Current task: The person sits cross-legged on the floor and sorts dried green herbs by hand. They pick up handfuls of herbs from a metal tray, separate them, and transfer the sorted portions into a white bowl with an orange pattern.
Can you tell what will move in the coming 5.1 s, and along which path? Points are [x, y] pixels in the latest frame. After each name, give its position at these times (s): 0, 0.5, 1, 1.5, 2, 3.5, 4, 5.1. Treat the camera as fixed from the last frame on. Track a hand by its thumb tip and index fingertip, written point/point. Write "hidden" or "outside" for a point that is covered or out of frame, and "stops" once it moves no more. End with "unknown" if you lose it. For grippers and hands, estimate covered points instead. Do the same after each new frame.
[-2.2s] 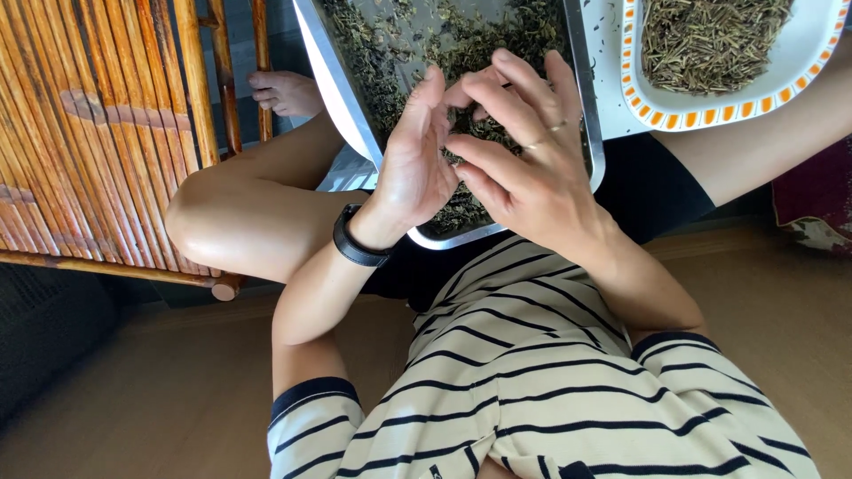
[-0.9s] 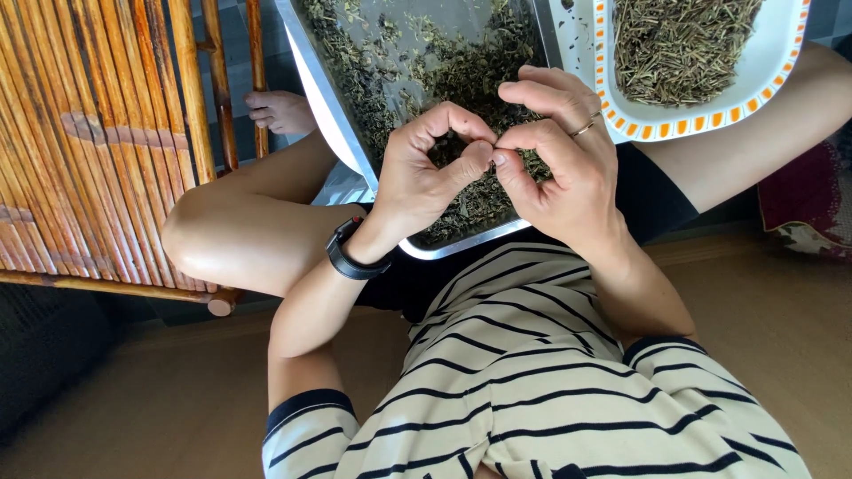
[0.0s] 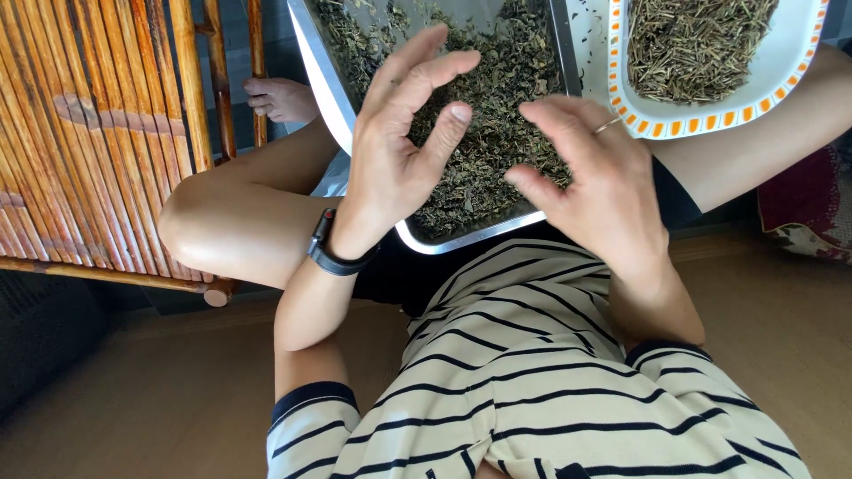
handful of dried green herbs: [479, 153] [479, 153] [487, 146] [479, 113] [436, 133] [470, 132] [479, 148] [452, 164]
left hand: [464, 110]/[469, 59] [463, 226]/[496, 119] [472, 185]/[484, 105] [471, 133]/[497, 83] [425, 74]/[489, 64] [443, 71]/[465, 88] [436, 91]/[467, 85] [381, 106]/[451, 95]
right hand: [506, 164]/[528, 107] [518, 205]/[537, 108] [500, 171]/[502, 115] [511, 133]/[486, 86] [425, 169]/[432, 93] outside/[477, 66] outside/[510, 89] [596, 138]/[434, 120]

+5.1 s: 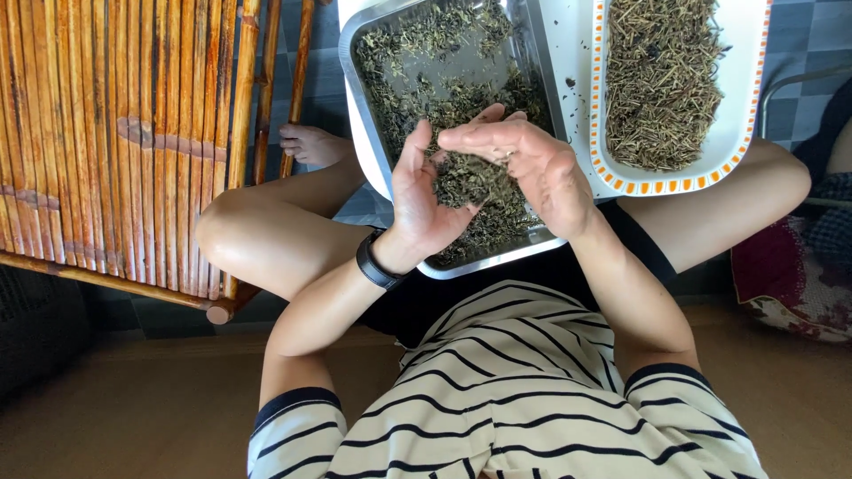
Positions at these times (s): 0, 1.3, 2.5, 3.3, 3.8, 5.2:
handful of dried green herbs: [469, 180] [466, 166] [454, 141] [452, 173] [463, 180] [506, 181]
left hand: [411, 140]/[466, 140] [426, 114]/[498, 105] [423, 106]/[463, 76] [434, 131]/[467, 138] [448, 106]/[471, 118] [511, 144]/[503, 185]
right hand: [577, 157]/[460, 142] [488, 245]/[491, 177] [442, 152]/[446, 131] [472, 200]/[438, 150] [428, 207]/[433, 150] [500, 136]/[492, 163]

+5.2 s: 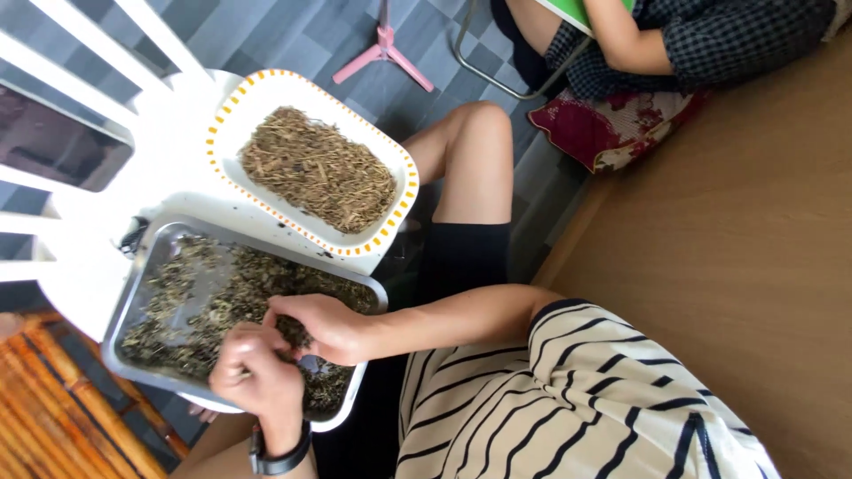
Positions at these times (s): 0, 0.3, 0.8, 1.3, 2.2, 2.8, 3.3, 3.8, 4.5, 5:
handful of dried green herbs: [290, 335] [296, 338] [285, 330] [244, 332] [238, 353] [277, 330] [214, 364] [250, 335] [238, 337] [252, 331]
left hand: [256, 323]/[279, 349] [284, 309]/[297, 320] [305, 313]/[290, 309] [206, 370]/[199, 315] [268, 288]/[284, 292] [250, 301]/[271, 316] [166, 347]/[221, 386] [205, 336]/[228, 365] [183, 348]/[182, 318] [168, 361]/[187, 320]
right hand: [265, 310]/[272, 334] [277, 289]/[276, 317] [249, 297]/[243, 313] [204, 298]/[215, 330] [187, 374]/[177, 385] [242, 301]/[249, 306] [276, 372]/[245, 351] [304, 370]/[256, 304] [286, 393]/[226, 322] [271, 331]/[253, 309]

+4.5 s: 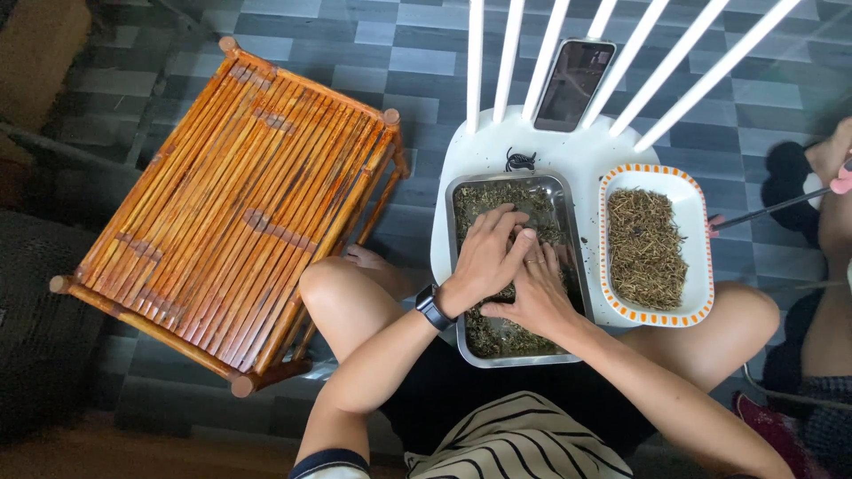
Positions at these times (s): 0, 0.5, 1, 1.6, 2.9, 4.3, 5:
handful of dried green herbs: [519, 259] [516, 266] [516, 259] [514, 271] [542, 284] [522, 261] [513, 269]
left hand: [531, 232]/[528, 220] [520, 228]/[529, 223] [507, 233]/[535, 242] [517, 246]/[519, 262] [582, 285]/[557, 283] [532, 239]/[518, 254] [530, 232]/[526, 216]
right hand: [472, 314]/[501, 245] [497, 277]/[504, 257] [503, 262]/[513, 247] [499, 258]/[516, 265] [557, 245]/[527, 242] [528, 254]/[522, 260] [473, 291]/[491, 246]

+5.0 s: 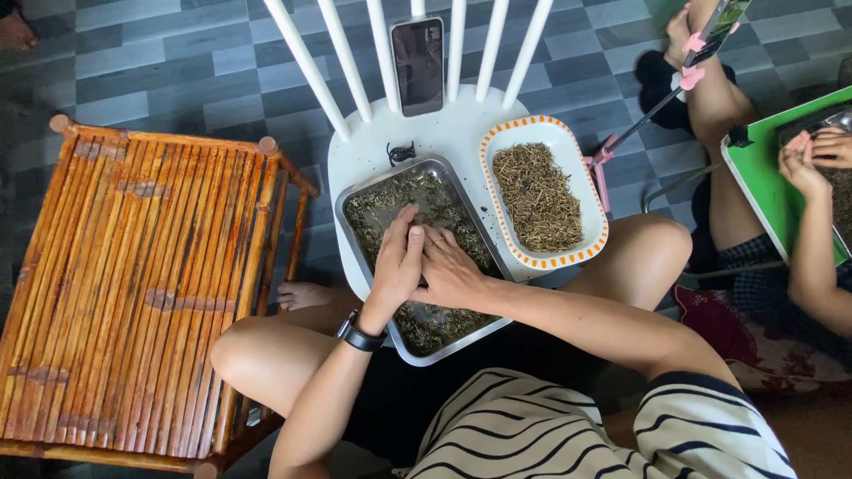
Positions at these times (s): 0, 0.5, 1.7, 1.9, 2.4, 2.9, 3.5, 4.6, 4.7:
handful of dried green herbs: [423, 259] [422, 265] [427, 269] [429, 267] [419, 256] [440, 264] [446, 274] [435, 258] [439, 253]
left hand: [417, 223]/[416, 205] [406, 223]/[427, 214] [422, 226]/[436, 243] [418, 229]/[435, 245] [411, 228]/[419, 247] [448, 226]/[452, 259] [480, 255]/[457, 271] [430, 221]/[429, 252] [428, 218]/[433, 245]
right hand: [397, 292]/[401, 243] [402, 281]/[415, 261] [405, 271]/[413, 266] [405, 260]/[420, 263] [425, 233]/[434, 253] [444, 234]/[431, 256] [445, 229]/[438, 252] [441, 231]/[429, 250] [443, 225]/[431, 246]

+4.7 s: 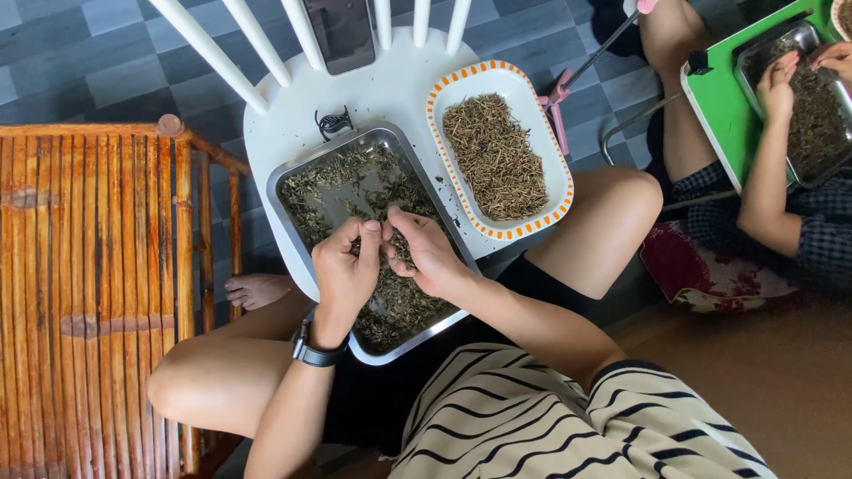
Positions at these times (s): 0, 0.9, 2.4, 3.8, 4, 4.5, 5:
handful of dried green herbs: [393, 247] [391, 237] [372, 235] [365, 239] [369, 241] [372, 250] [374, 252]
left hand: [373, 214]/[385, 243] [355, 219]/[393, 215] [346, 210]/[379, 198] [328, 213]/[377, 195] [333, 213]/[383, 194] [340, 219]/[394, 202] [341, 218]/[384, 208]
right hand: [395, 210]/[384, 237] [384, 192]/[381, 234] [380, 257]/[368, 199] [387, 268]/[386, 241] [378, 259]/[371, 216] [382, 245]/[374, 232] [380, 235]/[370, 236]

